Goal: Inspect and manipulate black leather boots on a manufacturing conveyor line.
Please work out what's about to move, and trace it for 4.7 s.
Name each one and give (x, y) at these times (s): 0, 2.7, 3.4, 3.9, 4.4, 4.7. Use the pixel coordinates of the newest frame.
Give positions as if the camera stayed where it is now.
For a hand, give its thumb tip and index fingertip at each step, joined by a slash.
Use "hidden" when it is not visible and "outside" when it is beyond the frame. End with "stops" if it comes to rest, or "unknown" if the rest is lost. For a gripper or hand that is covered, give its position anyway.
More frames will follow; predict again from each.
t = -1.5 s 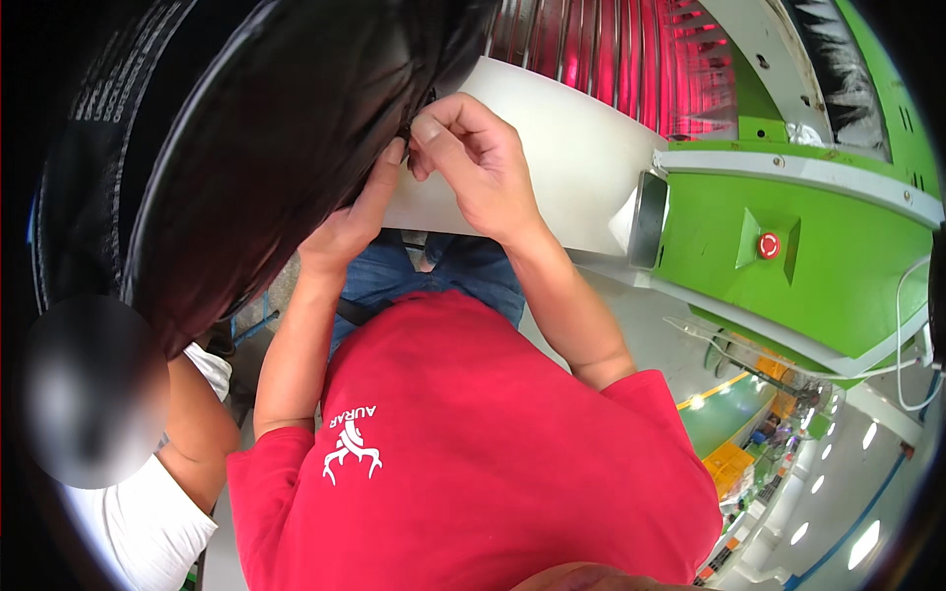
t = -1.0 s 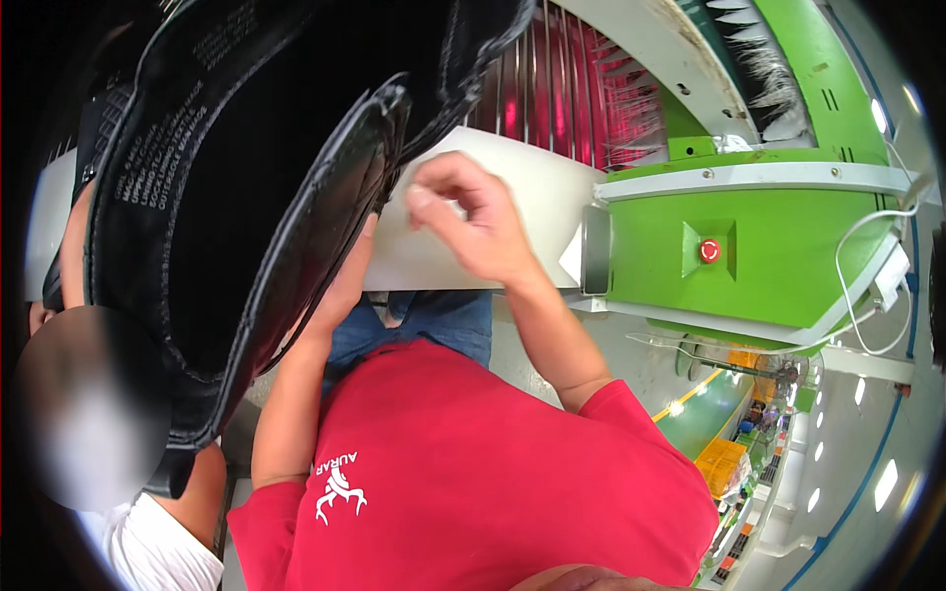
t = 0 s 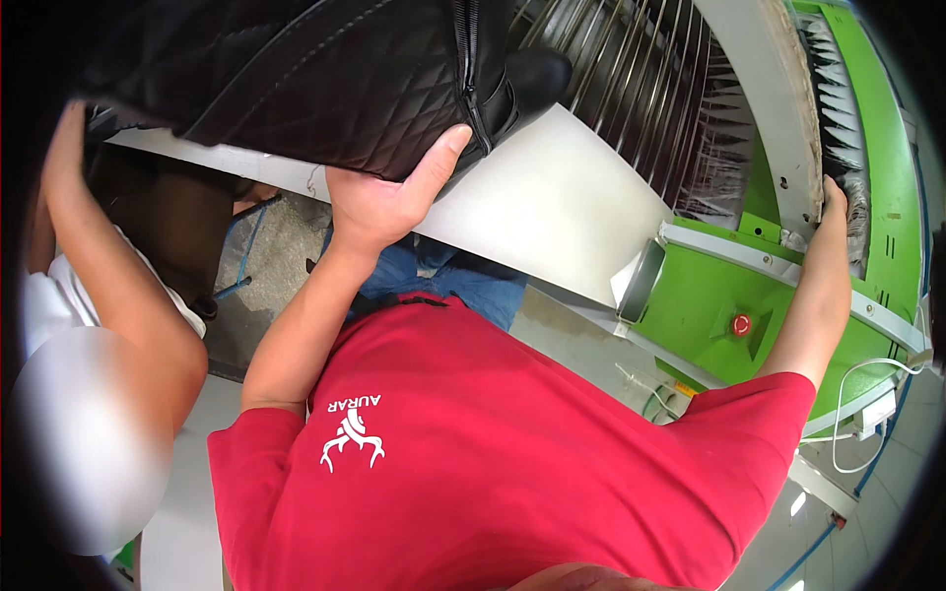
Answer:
tall black leather boot with buckles: (355, 89) (719, 324) (719, 324) (603, 188) (601, 270) (601, 297)
black rubber boot sole: hidden (763, 322) (679, 180) (504, 108) (486, 101) (491, 103)

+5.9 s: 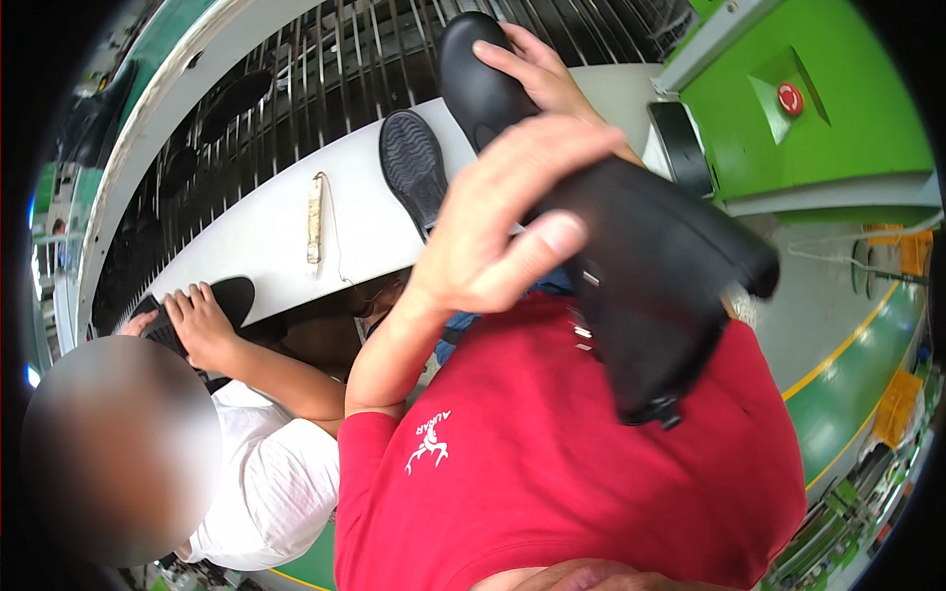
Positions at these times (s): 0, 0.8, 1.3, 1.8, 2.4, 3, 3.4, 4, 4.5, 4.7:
tall black leather boot with buckles: (606, 222) (559, 247) (569, 234) (598, 211) (594, 260) (566, 283) (560, 294) stops
black rubber boot sole: (418, 177) (418, 177) (418, 177) (425, 184) (381, 146) (321, 166) (311, 178) (306, 169) (298, 172) (297, 169)
left hand: (570, 231)/(598, 135) (476, 72)/(444, 49) (450, 58)/(431, 34) (389, 115)/(385, 111) (359, 53)/(371, 43) (244, 147)/(372, 55) (236, 168)/(382, 59) (416, 121)/(372, 64) (415, 118)/(369, 64) (413, 123)/(366, 68)
right hand: (482, 49)/(480, 33) (508, 111)/(494, 65) (524, 109)/(467, 122) (540, 95)/(474, 127) (544, 129)/(470, 164) (516, 149)/(450, 179) (512, 158)/(457, 176) (512, 162)/(456, 175) (513, 168)/(452, 178) (514, 171)/(449, 176)

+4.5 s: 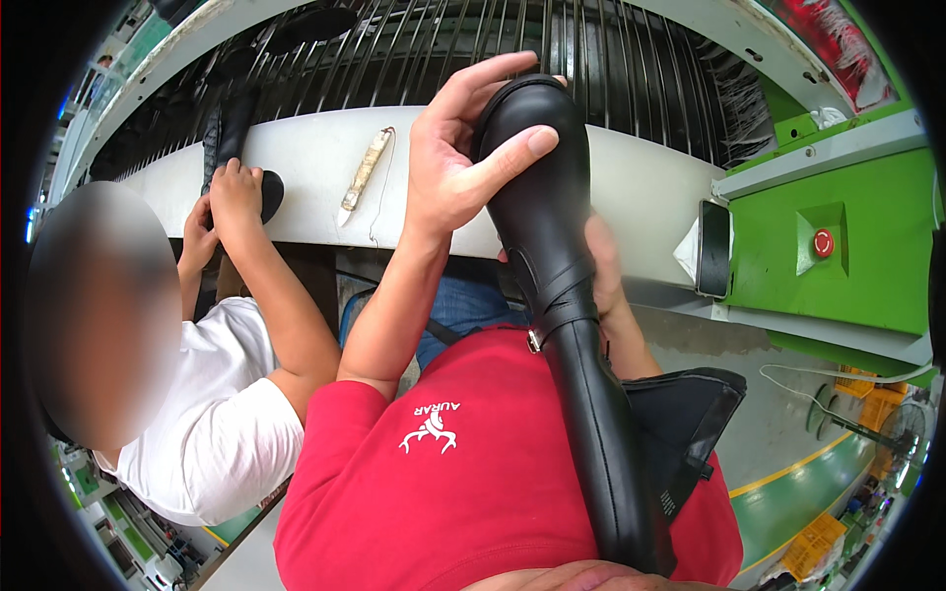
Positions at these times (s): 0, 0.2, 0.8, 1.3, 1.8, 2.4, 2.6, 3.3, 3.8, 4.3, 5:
tall black leather boot with buckles: (576, 332) (576, 333) (577, 336) (580, 340) (585, 344) (591, 352) (594, 359) (595, 356) (651, 348) (645, 356) (622, 372)
black rubber boot sole: (480, 130) (478, 127) (484, 129) (490, 131) (494, 133) (505, 141) (507, 149) (529, 137) (566, 164) (556, 191) (565, 154)
left hand: (554, 136)/(532, 66) (549, 139)/(528, 67) (555, 145)/(531, 73) (563, 151)/(538, 77) (578, 163)/(547, 82) (587, 184)/(553, 93) (593, 197)/(558, 103) (602, 197)/(585, 113) (579, 190)/(593, 138) (571, 203)/(591, 153) (632, 244)/(602, 135)
right hand: (597, 215)/(528, 196) (600, 219)/(527, 193) (598, 224)/(525, 196) (604, 226)/(526, 201) (613, 238)/(529, 209) (612, 250)/(535, 212) (614, 263)/(538, 218) (628, 257)/(542, 221) (703, 226)/(589, 203) (674, 228)/(587, 230) (688, 250)/(574, 229)

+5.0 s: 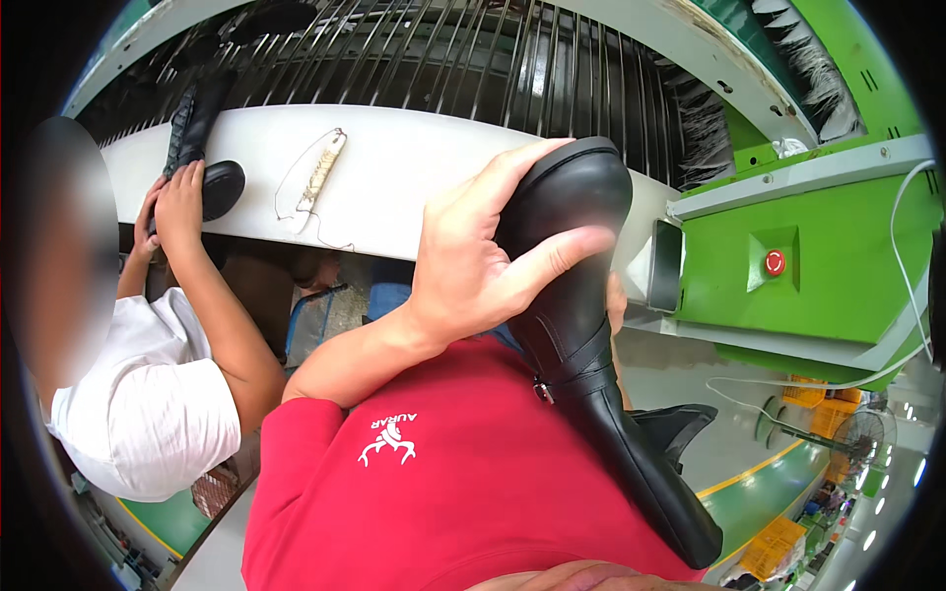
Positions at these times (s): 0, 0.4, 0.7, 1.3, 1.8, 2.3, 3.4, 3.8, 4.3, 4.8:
tall black leather boot with buckles: (584, 377) (571, 382) (563, 364) (574, 293) (576, 285) (577, 280) (579, 286) (585, 277) (588, 279) (580, 285)
black rubber boot sole: (547, 160) (511, 164) (476, 174) (517, 205) (521, 196) (514, 197) (529, 197) (523, 186) (513, 186) (513, 207)
left hand: (598, 252)/(579, 147) (577, 243)/(551, 155) (528, 259)/(488, 151) (474, 266)/(467, 214) (471, 220)/(473, 214) (488, 258)/(482, 205) (499, 232)/(491, 201) (503, 253)/(491, 191) (489, 245)/(478, 193) (483, 263)/(469, 211)
right hand: (647, 262)/(536, 239) (599, 285)/(533, 231) (554, 269)/(566, 229) (606, 243)/(603, 225) (614, 232)/(603, 211) (614, 220)/(602, 196) (617, 220)/(598, 197) (614, 212)/(595, 181) (609, 218)/(594, 182) (599, 245)/(611, 211)

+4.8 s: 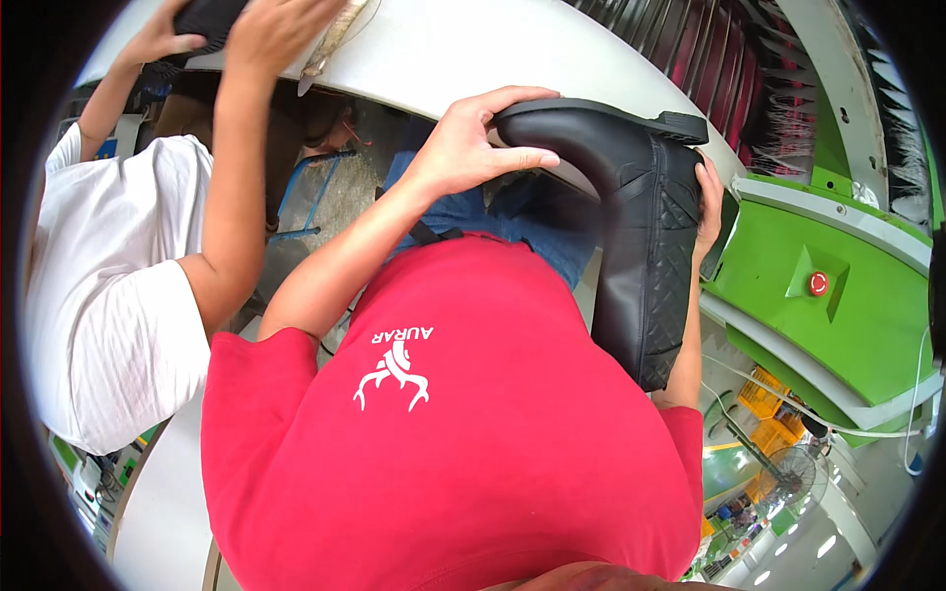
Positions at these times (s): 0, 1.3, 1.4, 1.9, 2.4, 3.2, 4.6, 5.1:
tall black leather boot with buckles: (647, 222) (677, 139) (653, 101) (542, 22) (587, 56) (563, 43) (571, 30) (553, 27)
black rubber boot sole: (609, 114) (519, 97) (498, 99) (540, 116) (586, 150) (581, 139) (574, 150) (569, 138)
left hand: (556, 160)/(553, 99) (539, 192)/(508, 96) (520, 202)/(487, 108) (570, 147)/(620, 101) (593, 178)/(630, 133) (633, 184)/(655, 130) (608, 174)/(616, 122) (588, 164)/(607, 113)
right hand: (670, 188)/(697, 161) (678, 116)/(671, 100) (661, 99)/(646, 83) (639, 128)/(618, 114) (638, 182)/(673, 176) (623, 173)/(649, 153) (622, 182)/(624, 141) (609, 179)/(635, 143)

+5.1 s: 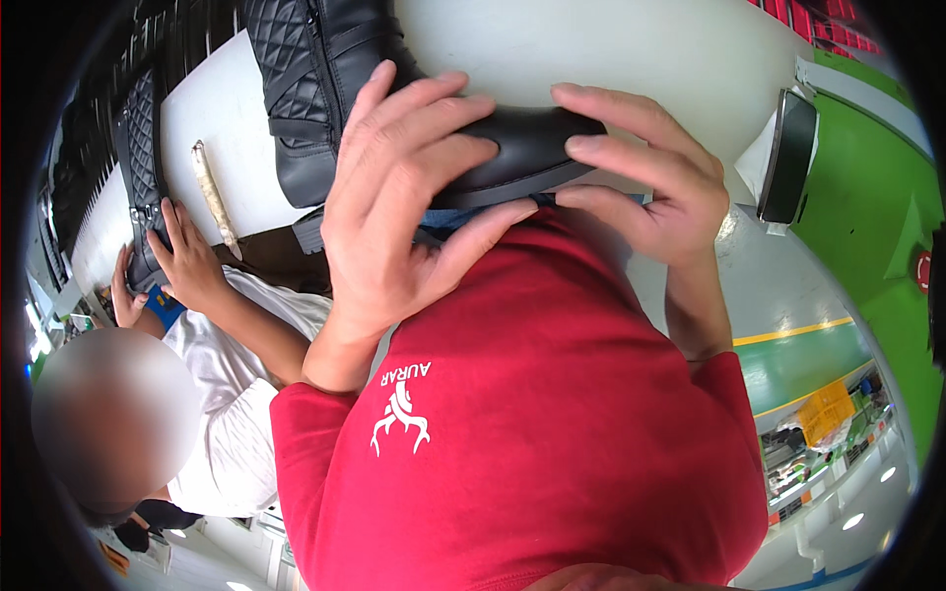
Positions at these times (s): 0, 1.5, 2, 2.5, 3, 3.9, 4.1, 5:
tall black leather boot with buckles: (333, 74) (310, 482) (588, 157) (546, 125) (531, 113) (456, 153) (476, 141) (616, 128)
black rubber boot sole: (458, 199) (258, 489) (406, 296) (418, 272) (484, 238) (426, 249) (442, 242) (568, 240)
left hand: (514, 199)/(488, 130) (296, 541)/(83, 338) (181, 252)/(270, 178) (212, 249)/(319, 166) (360, 185)/(404, 167) (425, 249)/(390, 200) (444, 248)/(417, 203) (504, 256)/(474, 195)
right hand: (562, 193)/(569, 132) (635, 116)/(515, 72) (716, 117)/(646, 55) (673, 75)/(608, 43) (541, 225)/(568, 172) (465, 247)/(442, 254) (475, 245)/(464, 253) (710, 108)/(720, 84)

